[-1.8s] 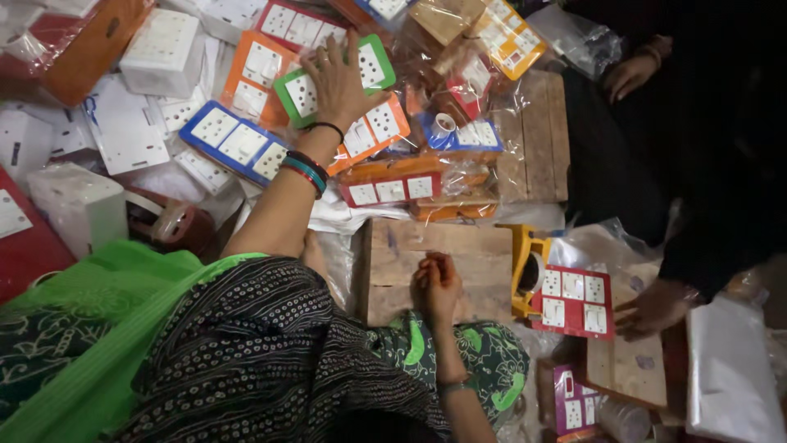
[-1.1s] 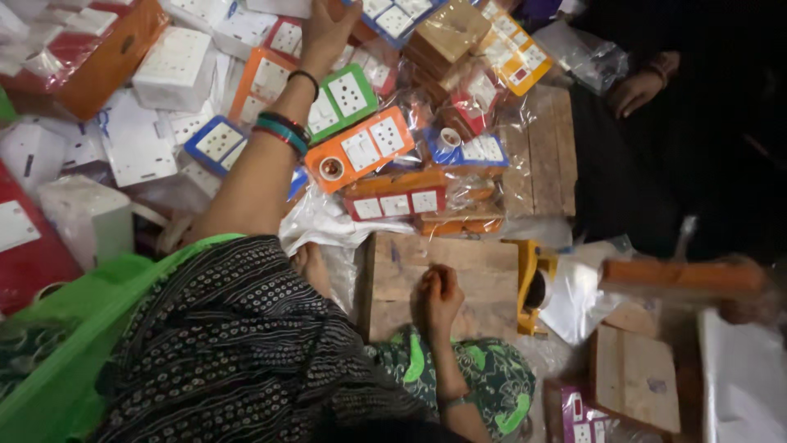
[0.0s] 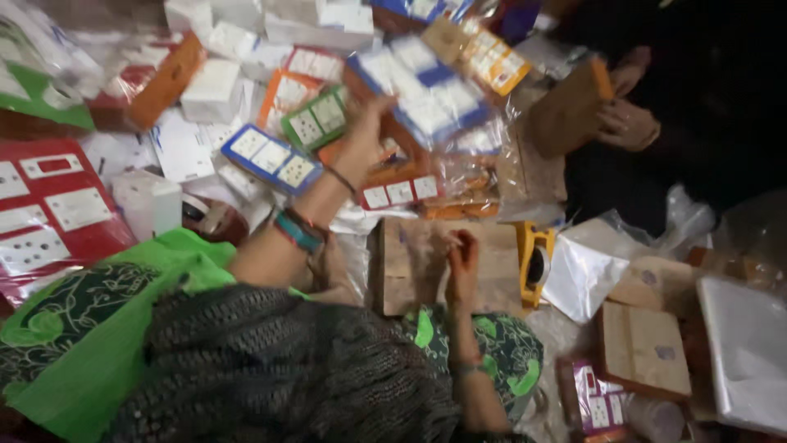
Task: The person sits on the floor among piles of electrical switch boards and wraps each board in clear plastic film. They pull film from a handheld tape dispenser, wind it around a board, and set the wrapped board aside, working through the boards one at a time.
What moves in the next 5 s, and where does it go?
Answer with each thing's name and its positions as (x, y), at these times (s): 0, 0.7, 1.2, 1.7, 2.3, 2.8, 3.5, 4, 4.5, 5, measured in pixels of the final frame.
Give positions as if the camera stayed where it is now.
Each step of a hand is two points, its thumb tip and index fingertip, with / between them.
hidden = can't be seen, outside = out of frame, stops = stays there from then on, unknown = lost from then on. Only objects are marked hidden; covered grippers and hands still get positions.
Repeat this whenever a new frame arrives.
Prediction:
blue-faced switch board with orange wooden sides: (416, 94) (443, 249) (470, 245) (476, 251) (500, 272) (508, 256) (488, 264) (483, 247) (479, 234) (463, 226)
left hand: (396, 95)/(372, 77) (450, 246)/(437, 240) (447, 208)/(445, 185) (448, 214)/(439, 210) (482, 300)/(505, 254) (482, 269)/(509, 236) (467, 243)/(465, 235) (466, 239)/(472, 230) (464, 220)/(473, 212) (467, 224)/(475, 213)
right hand: (455, 246)/(462, 233) (490, 297)/(490, 292) (537, 285)/(535, 286) (549, 276)/(562, 277) (529, 260)/(567, 235) (555, 248)/(588, 222) (551, 257)/(572, 248) (549, 237)/(558, 227) (615, 252)/(615, 249) (481, 233)/(485, 224)

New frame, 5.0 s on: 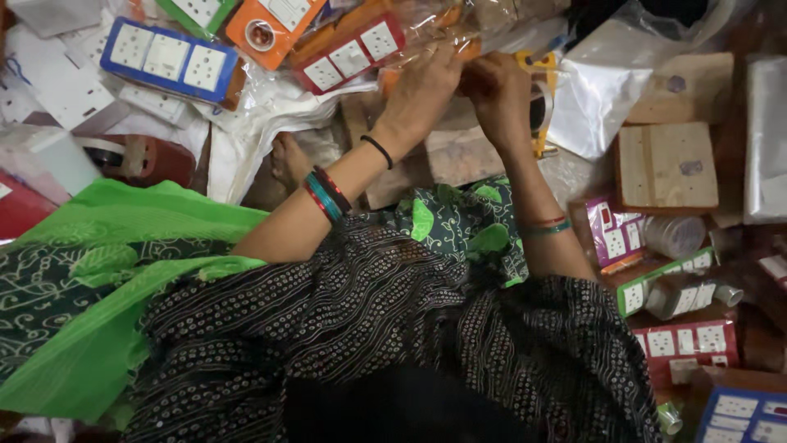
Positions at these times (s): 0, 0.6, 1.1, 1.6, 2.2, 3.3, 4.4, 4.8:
left hand: (446, 75)/(453, 58) (443, 108)/(442, 100) (425, 93)/(433, 73) (420, 92)/(431, 71) (420, 91)/(430, 72) (420, 88)/(430, 72) (445, 102)/(454, 77) (434, 101)/(445, 73)
right hand: (464, 83)/(466, 70) (490, 90)/(485, 79) (566, 109)/(568, 106) (536, 122)/(530, 126) (559, 115)/(543, 119) (539, 166)/(538, 162) (466, 95)/(488, 82) (446, 113)/(467, 107)

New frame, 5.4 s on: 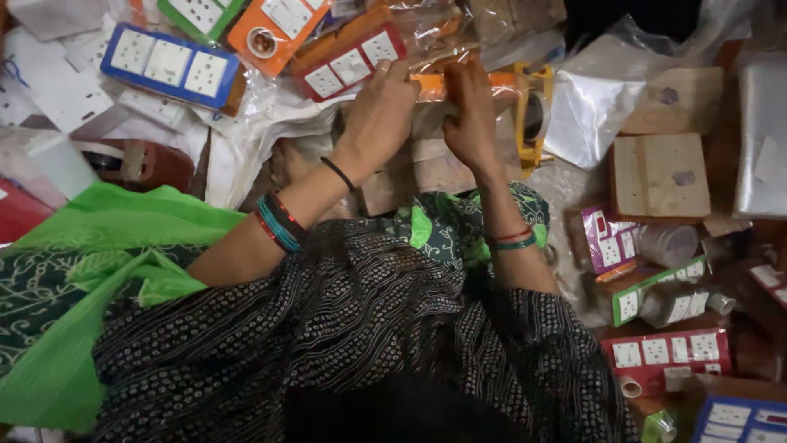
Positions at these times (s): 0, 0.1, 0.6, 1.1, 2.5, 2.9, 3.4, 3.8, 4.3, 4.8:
blue-faced switch board with orange wooden sides: (445, 92) (443, 92) (444, 90) (449, 100) (444, 105) (437, 105) (429, 103) (429, 104) (428, 104) (441, 99)
left hand: (402, 102)/(410, 97) (399, 95)/(403, 95) (404, 98)/(405, 89) (411, 98)/(428, 79) (385, 124)/(403, 101) (378, 134)/(396, 107) (376, 116)/(385, 105) (371, 120)/(385, 105) (376, 121)/(387, 106) (389, 133)/(400, 114)
right hand: (456, 115)/(449, 64) (453, 113)/(448, 66) (435, 113)/(445, 64) (423, 127)/(444, 77) (497, 377)/(465, 387) (432, 388)/(415, 378) (536, 134)/(534, 132) (540, 154)/(537, 156) (517, 175)/(515, 177) (498, 154)/(499, 154)

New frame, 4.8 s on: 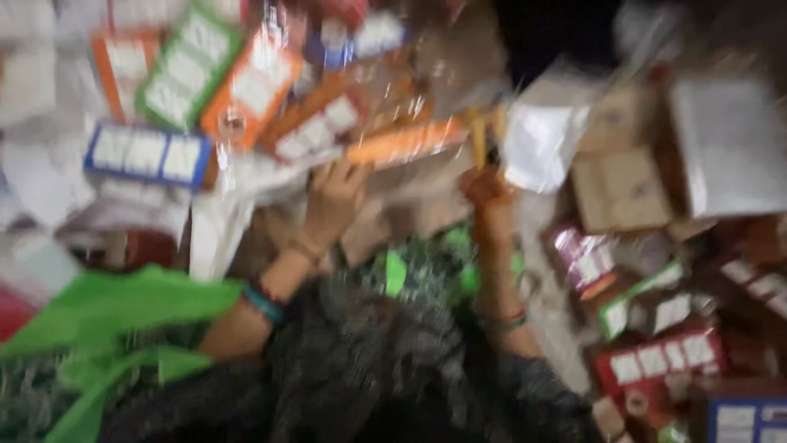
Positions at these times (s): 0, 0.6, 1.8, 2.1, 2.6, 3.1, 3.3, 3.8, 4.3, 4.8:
blue-faced switch board with orange wooden sides: (406, 148) (412, 149) (363, 162) (357, 165) (364, 159) (363, 162) (366, 165) (377, 166) stops
left hand: (362, 184)/(370, 166) (370, 181)/(376, 154) (320, 159)/(320, 148) (373, 172)/(370, 140) (386, 163)/(396, 137) (385, 167)/(399, 137) (399, 170)/(396, 135) (410, 165)/(414, 117) (420, 168)/(425, 135) (415, 171)/(415, 137)
right hand: (468, 188)/(469, 188) (386, 165)/(401, 159) (539, 178)/(543, 175) (516, 164)/(515, 158) (513, 169)/(511, 171) (486, 195)/(483, 194) (493, 199)/(491, 201) (442, 148)/(442, 146) (427, 143)/(439, 135) (417, 168)/(431, 163)

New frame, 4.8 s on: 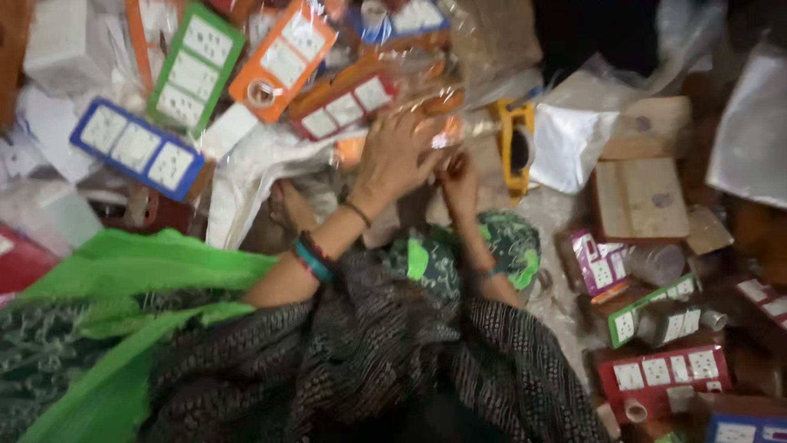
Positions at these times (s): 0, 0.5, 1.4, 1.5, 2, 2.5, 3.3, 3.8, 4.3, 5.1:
blue-faced switch board with orange wooden sides: (400, 145) (405, 190) (406, 180) (408, 180) stops
left hand: (439, 159)/(442, 124) (430, 190)/(439, 158) (431, 183)/(441, 151) (432, 182)/(441, 151) (429, 184)/(442, 151) (432, 183)/(443, 151) (458, 189)/(443, 153) (431, 185)/(442, 153) stops
right hand: (437, 157)/(452, 153) (406, 199)/(407, 183) (437, 165)/(423, 163) (430, 167)/(420, 162) (420, 187)/(421, 166) (426, 178)/(426, 162) (433, 175)/(424, 161) (436, 166)/(429, 164) (423, 187)/(420, 168) (436, 169)/(428, 163)

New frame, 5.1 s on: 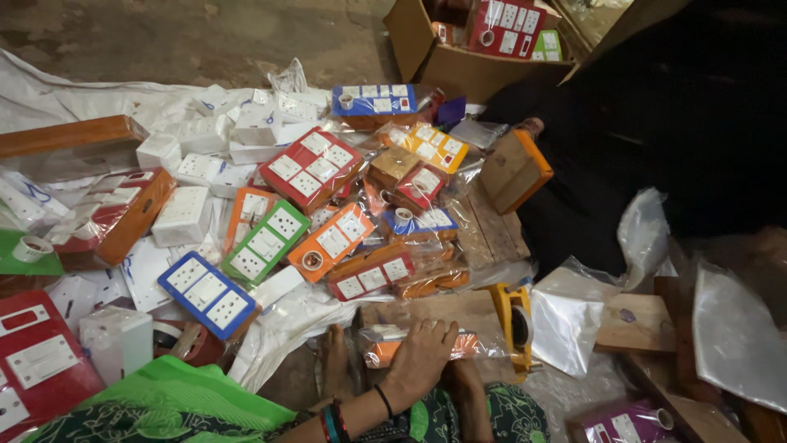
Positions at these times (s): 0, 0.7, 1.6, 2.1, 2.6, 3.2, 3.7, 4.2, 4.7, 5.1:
blue-faced switch board with orange wooden sides: (422, 345) (422, 344) (423, 345) (423, 345) (428, 323) (441, 320) (435, 327) (441, 323) (438, 327) (430, 326)
left hand: (441, 352)/(451, 323) (469, 359)/(453, 322) (443, 351)/(452, 323) (441, 352)/(453, 322) (451, 343)/(456, 303) (452, 334)/(454, 283) (489, 354)/(479, 327) (492, 323)/(484, 329) (501, 350)/(478, 339) (483, 329)/(476, 327)
right hand: (444, 338)/(437, 331) (445, 342)/(437, 330) (441, 345)/(435, 345) (446, 340)/(437, 337) (441, 348)/(444, 331) (456, 347)/(476, 323) (459, 345)/(468, 330) (462, 344)/(481, 325) (469, 335)/(465, 325) (450, 348)/(472, 329)

